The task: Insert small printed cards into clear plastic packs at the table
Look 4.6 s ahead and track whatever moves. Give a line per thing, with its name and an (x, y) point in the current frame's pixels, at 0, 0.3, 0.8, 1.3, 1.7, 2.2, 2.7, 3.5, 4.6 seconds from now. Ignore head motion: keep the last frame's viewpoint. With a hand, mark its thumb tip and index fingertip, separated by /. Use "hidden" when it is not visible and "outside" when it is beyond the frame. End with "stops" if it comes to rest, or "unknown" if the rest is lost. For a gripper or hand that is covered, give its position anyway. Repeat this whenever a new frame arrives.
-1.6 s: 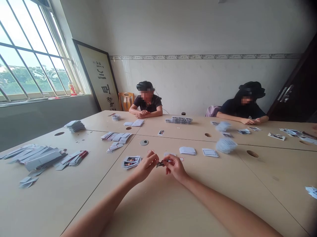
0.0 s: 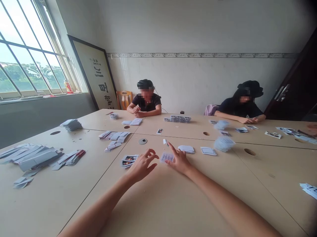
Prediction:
clear plastic case with small metal bits: (167, 158) (167, 159) (163, 161) (162, 162) (158, 160) (159, 159) (155, 152) (174, 121) (177, 118)
small black and white printed card: (165, 142) (164, 145) (159, 150) (160, 149) (164, 144) (168, 144) (169, 143) (193, 97) (198, 106)
left hand: (155, 163)/(158, 160) (155, 163)/(159, 159) (156, 165)/(163, 157) (156, 166)/(162, 158) (154, 162)/(158, 152) (156, 162)/(155, 156) (156, 153)/(155, 151) (170, 116)/(165, 115) (176, 121)/(176, 123)
right hand: (167, 160)/(168, 142) (165, 165)/(166, 144) (164, 169)/(161, 150) (165, 169)/(161, 149) (160, 164)/(166, 144) (164, 157)/(169, 145) (166, 154)/(171, 143) (182, 115)/(196, 97) (182, 111)/(200, 106)

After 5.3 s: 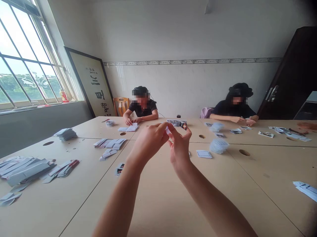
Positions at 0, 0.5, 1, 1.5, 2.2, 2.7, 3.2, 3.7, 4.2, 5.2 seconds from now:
clear plastic case with small metal bits: (168, 130) (167, 130) (168, 132) (167, 132) (170, 126) (168, 125) (166, 125) (169, 126) (163, 137) (162, 141)
small black and white printed card: (183, 124) (181, 125) (180, 126) (178, 126) (180, 119) (181, 122) (180, 123) (184, 117) (172, 117) (171, 115)
left hand: (164, 132)/(167, 133) (167, 132)/(171, 128) (154, 119)/(156, 118) (164, 124)/(162, 123) (174, 133)/(166, 119) (174, 136)/(159, 109) (172, 124)/(162, 111) (148, 121)/(142, 108) (159, 131)/(160, 128) unknown
right hand: (168, 123)/(185, 125) (172, 122)/(184, 125) (181, 123)/(176, 123) (177, 124)/(176, 124) (184, 119)/(175, 118) (178, 122)/(181, 122) (176, 122)/(181, 121) (179, 119)/(186, 117) (166, 125)/(171, 116) (163, 129)/(172, 113)

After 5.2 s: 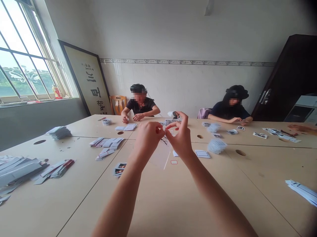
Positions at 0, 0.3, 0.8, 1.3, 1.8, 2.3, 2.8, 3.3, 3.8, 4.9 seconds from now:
clear plastic case with small metal bits: (164, 141) (167, 143) (170, 142) (169, 142) (170, 140) (170, 140) (172, 140) (170, 138) (168, 138) (166, 136)
small black and white printed card: (173, 115) (178, 115) (176, 115) (178, 117) (176, 118) (176, 118) (181, 118) (179, 117) stops
right hand: (165, 129)/(174, 113) (171, 128)/(178, 113) (173, 127)/(177, 113) (171, 126)/(180, 115) (171, 123)/(177, 116) (171, 123)/(178, 117) (175, 123)/(183, 117) (173, 125)/(182, 117) (174, 124)/(181, 116) (171, 126)/(181, 116)

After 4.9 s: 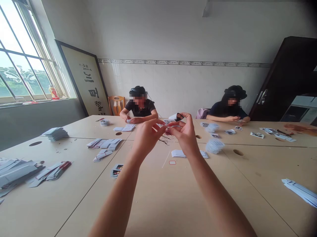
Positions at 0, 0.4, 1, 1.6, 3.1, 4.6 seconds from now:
clear plastic case with small metal bits: (164, 137) (164, 137) (162, 137) (161, 136) (163, 127) (156, 121)
small black and white printed card: (176, 117) (177, 116) (176, 116) (174, 119) (178, 123) (187, 116)
left hand: (167, 126)/(165, 127) (167, 126)/(166, 127) (167, 126)/(164, 127) (164, 126)/(163, 127) (167, 128)/(159, 117) (153, 124)/(151, 117)
right hand: (168, 127)/(178, 117) (168, 127)/(179, 116) (168, 126)/(179, 115) (169, 128)/(178, 119) (173, 123)/(179, 121) (187, 119)/(189, 117)

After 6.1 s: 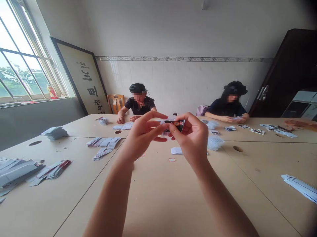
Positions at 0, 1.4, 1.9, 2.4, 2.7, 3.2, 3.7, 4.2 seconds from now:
left hand: (171, 124)/(169, 121) (169, 121)/(168, 121) (168, 121)/(167, 122) (168, 121)/(166, 123) (164, 116)/(167, 121) (165, 117)/(166, 120) (166, 119)/(167, 121) (167, 120)/(166, 122)

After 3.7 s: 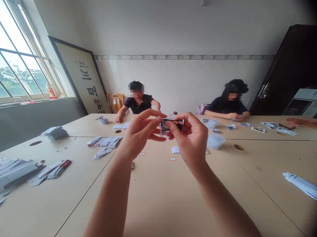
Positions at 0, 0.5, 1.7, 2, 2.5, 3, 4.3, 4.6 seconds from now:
left hand: (166, 118)/(167, 120) (167, 119)/(165, 121) (167, 120)/(166, 121) (168, 120)/(166, 121) (168, 121)/(165, 122) (167, 121)/(164, 124) (167, 120)/(162, 124) (165, 119)/(161, 123)

